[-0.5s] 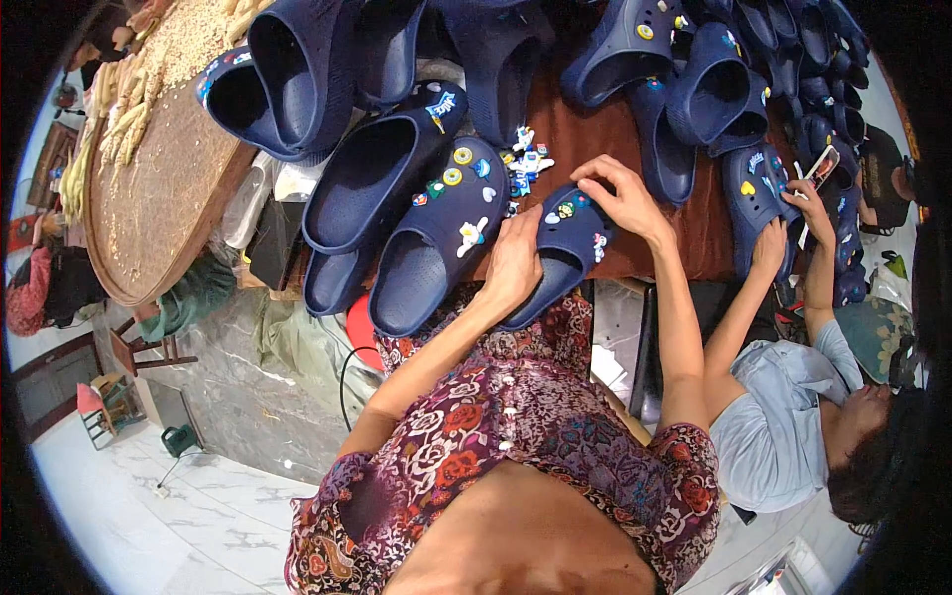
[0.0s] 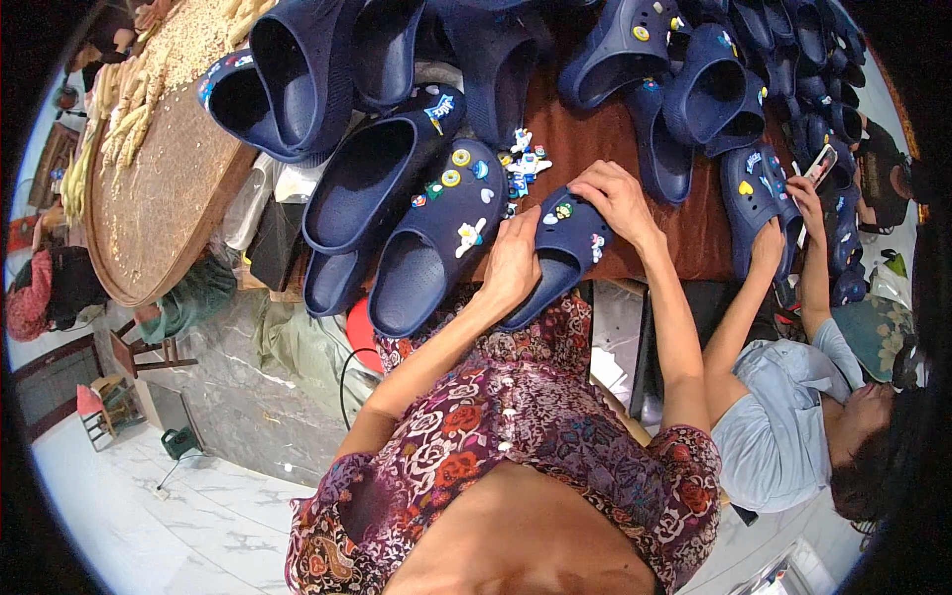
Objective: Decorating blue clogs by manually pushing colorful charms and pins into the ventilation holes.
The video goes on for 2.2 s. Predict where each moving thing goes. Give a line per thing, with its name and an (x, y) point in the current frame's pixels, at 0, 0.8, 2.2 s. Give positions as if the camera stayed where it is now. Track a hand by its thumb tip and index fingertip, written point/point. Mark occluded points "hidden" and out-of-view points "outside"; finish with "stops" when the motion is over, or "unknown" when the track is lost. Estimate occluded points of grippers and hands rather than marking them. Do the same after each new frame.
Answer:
navy clog with charms: (559, 250) (557, 254) (675, 48)
small round blue charm: (574, 183) (566, 156) (566, 156)
right hand: (576, 196)/(575, 184) (566, 212)/(568, 188) (681, 75)/(670, 72)

